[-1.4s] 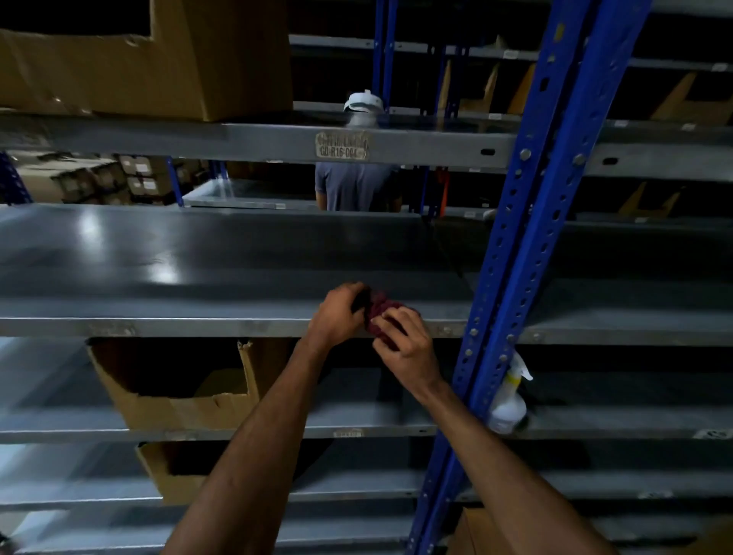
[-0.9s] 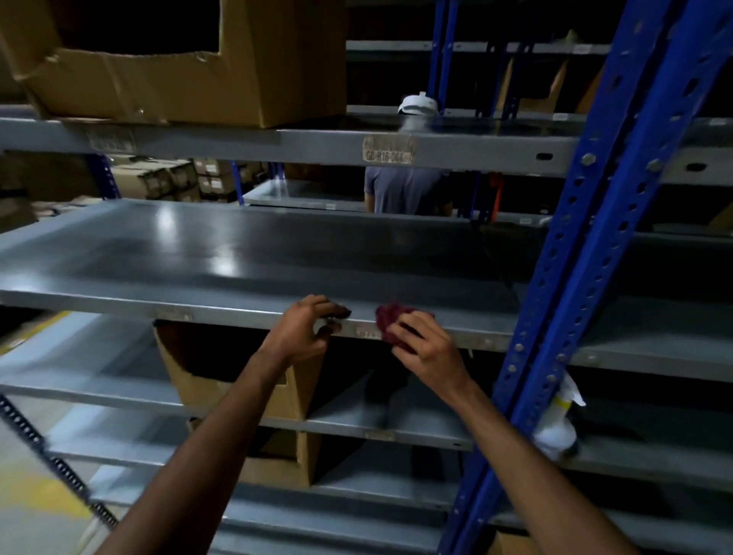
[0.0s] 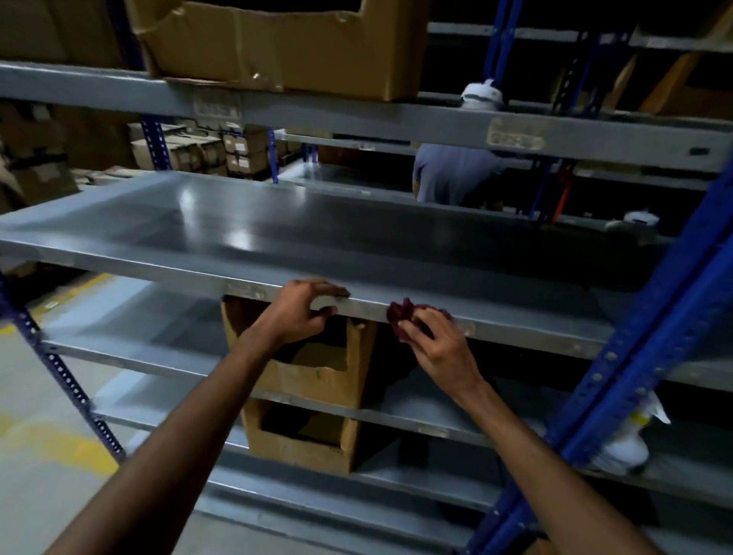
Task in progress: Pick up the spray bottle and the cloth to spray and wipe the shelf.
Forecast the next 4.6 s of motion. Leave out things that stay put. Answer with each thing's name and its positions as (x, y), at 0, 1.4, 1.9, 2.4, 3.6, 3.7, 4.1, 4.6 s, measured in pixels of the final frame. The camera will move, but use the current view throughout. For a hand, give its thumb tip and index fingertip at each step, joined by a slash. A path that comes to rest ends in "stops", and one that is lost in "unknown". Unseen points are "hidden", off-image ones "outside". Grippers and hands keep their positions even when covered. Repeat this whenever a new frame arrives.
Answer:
maroon cloth: (404, 318) (290, 288) (282, 291) (289, 291) (163, 268) (149, 263) (147, 272) (117, 268)
left hand: (332, 307)/(347, 290) (237, 290)/(244, 265) (221, 296)/(240, 263) (205, 291)/(220, 264) (134, 280)/(148, 253) (130, 277)/(145, 252) (117, 277)/(125, 247) (101, 277)/(120, 244)
right hand: (413, 340)/(408, 322) (286, 309)/(289, 301) (281, 308)/(283, 299) (289, 316)/(288, 296) (165, 286)/(165, 271) (151, 285)/(148, 269) (145, 288)/(148, 277) (114, 285)/(109, 271)

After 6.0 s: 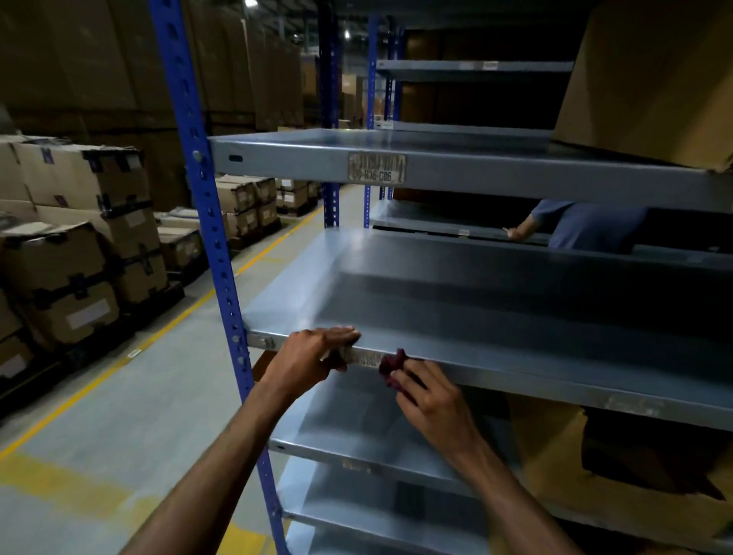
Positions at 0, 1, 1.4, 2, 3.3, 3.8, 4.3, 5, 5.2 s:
maroon cloth: (393, 366) (410, 370) (411, 363) (310, 354) (262, 342) (202, 281) (206, 261) (232, 215) (234, 258)
left hand: (341, 366)/(358, 333) (327, 365)/(342, 334) (309, 362)/(319, 328) (245, 361)/(273, 332) (201, 302)/(226, 314) (171, 290)/(216, 295) (167, 229)/(216, 237) (181, 159)/(218, 174) (183, 156)/(229, 189)
right hand: (402, 389)/(396, 376) (410, 399)/(410, 375) (412, 394)/(412, 372) (315, 379)/(307, 359) (263, 367)/(258, 352) (212, 297)/(200, 282) (211, 286)/(200, 265) (228, 196)/(210, 197) (237, 241)/(222, 231)

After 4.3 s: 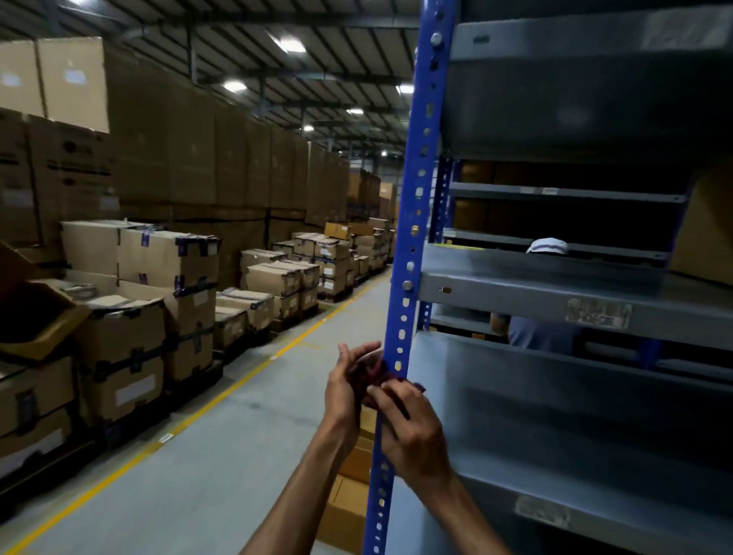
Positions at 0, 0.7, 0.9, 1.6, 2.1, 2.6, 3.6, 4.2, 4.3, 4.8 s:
maroon cloth: (378, 378) (419, 336) (408, 378) (409, 399) (408, 387) (409, 416) (417, 450) (410, 421) stops
left hand: (345, 343)/(379, 350) (377, 282)/(413, 298) (380, 279)/(410, 309) (371, 287)/(401, 315) (376, 282)/(405, 313) (376, 284)/(408, 307) (407, 325)/(402, 315) (405, 344)/(392, 329) stops
right hand: (384, 406)/(377, 383) (417, 317)/(398, 317) (412, 360)/(397, 348) (409, 372)/(398, 376) (414, 368)/(399, 363) (412, 398)/(404, 386) (426, 451)/(427, 430) (411, 415)/(407, 409) (396, 401)/(404, 411) (400, 417)/(406, 427)

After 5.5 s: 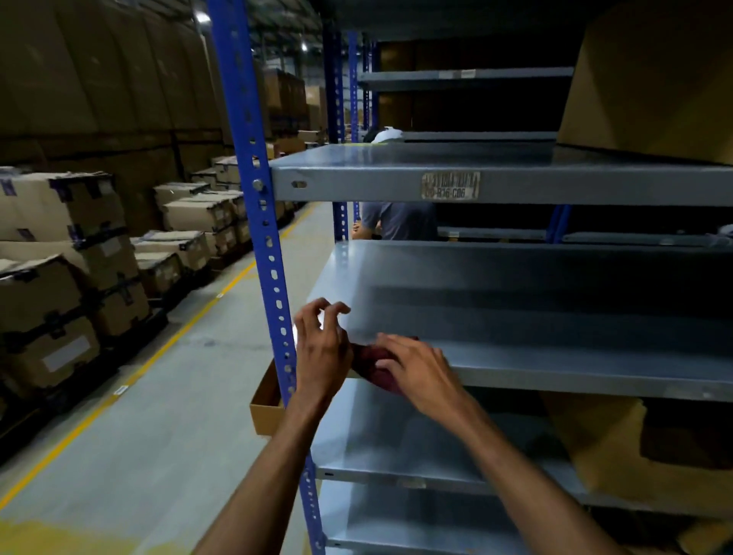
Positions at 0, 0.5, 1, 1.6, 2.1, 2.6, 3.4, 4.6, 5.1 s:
maroon cloth: (373, 364) (433, 348) (468, 339) (465, 352) (458, 335) (535, 365) (573, 355) (676, 369) (717, 367)
left hand: (335, 334)/(341, 311) (367, 345)/(364, 341) (412, 344)/(408, 339) (446, 344)/(435, 335) (444, 348)/(437, 332) (506, 357)/(497, 346) (564, 395)/(529, 339) (586, 390)/(567, 332) (678, 400)/(626, 331)
right hand: (380, 361)/(375, 345) (448, 346)/(449, 342) (481, 336)/(481, 329) (476, 348)/(460, 327) (471, 334)/(458, 320) (551, 368)/(531, 348) (587, 353)/(569, 339) (689, 362)/(669, 345) outside/(711, 346)

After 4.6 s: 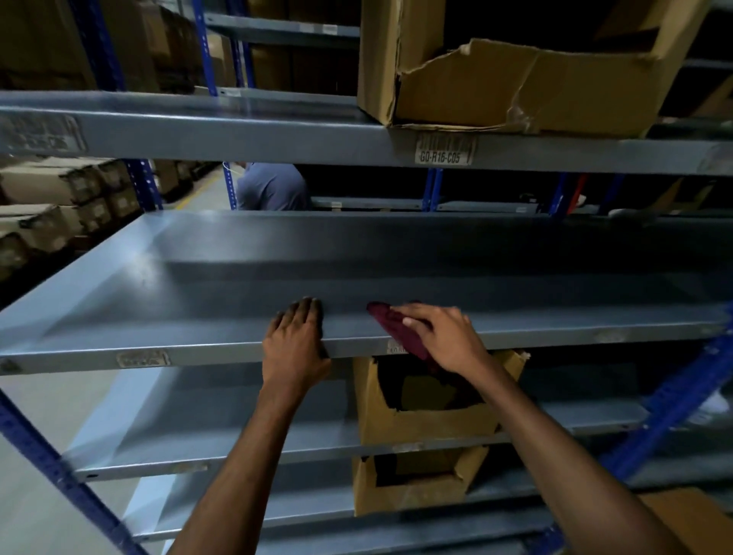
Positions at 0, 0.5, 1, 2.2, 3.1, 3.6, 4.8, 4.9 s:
maroon cloth: (397, 327) (435, 321) (487, 322) (534, 321) (610, 318) (632, 321) (652, 299) (665, 307)
left hand: (325, 355)/(313, 299) (389, 356)/(372, 294) (427, 358)/(402, 299) (515, 340)/(502, 288) (565, 344)/(534, 289) (600, 340)/(580, 285) (674, 347)/(646, 292) (672, 347)/(643, 292)
right hand: (406, 319)/(396, 305) (447, 313)/(435, 302) (499, 313)/(484, 302) (536, 310)/(522, 298) (621, 313)/(604, 302) (644, 313)/(625, 302) (670, 304)/(663, 302) (678, 317)/(674, 300)

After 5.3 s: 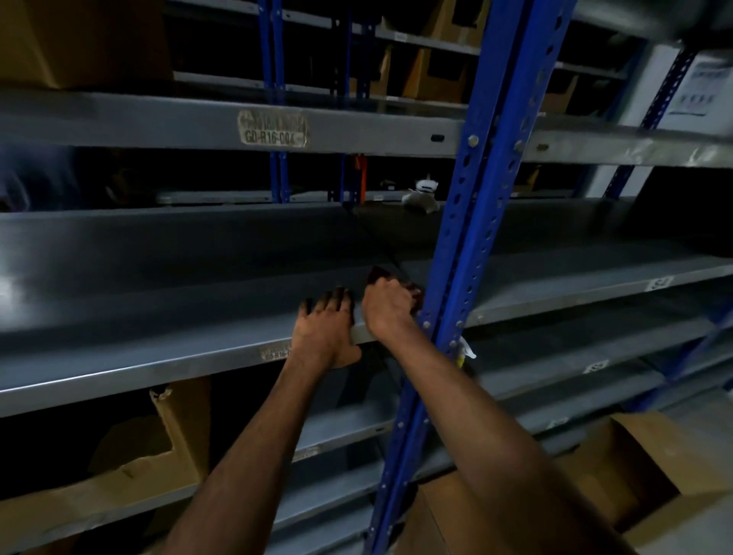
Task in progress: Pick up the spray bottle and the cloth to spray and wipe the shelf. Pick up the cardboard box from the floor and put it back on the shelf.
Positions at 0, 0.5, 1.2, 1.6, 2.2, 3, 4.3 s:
maroon cloth: (384, 284) (388, 280) (377, 330) (415, 387) (489, 451) (521, 365) (496, 424)
left hand: (361, 346)/(348, 286) (357, 345)/(347, 285) (357, 347)/(367, 291) (396, 355)/(406, 363) (475, 428)/(471, 437) (486, 373)/(482, 364) outside
right hand: (379, 297)/(382, 295) (385, 300)/(388, 296) (387, 314)/(373, 305) (471, 327)/(418, 340) (490, 432)/(490, 434) (497, 381)/(500, 369) outside

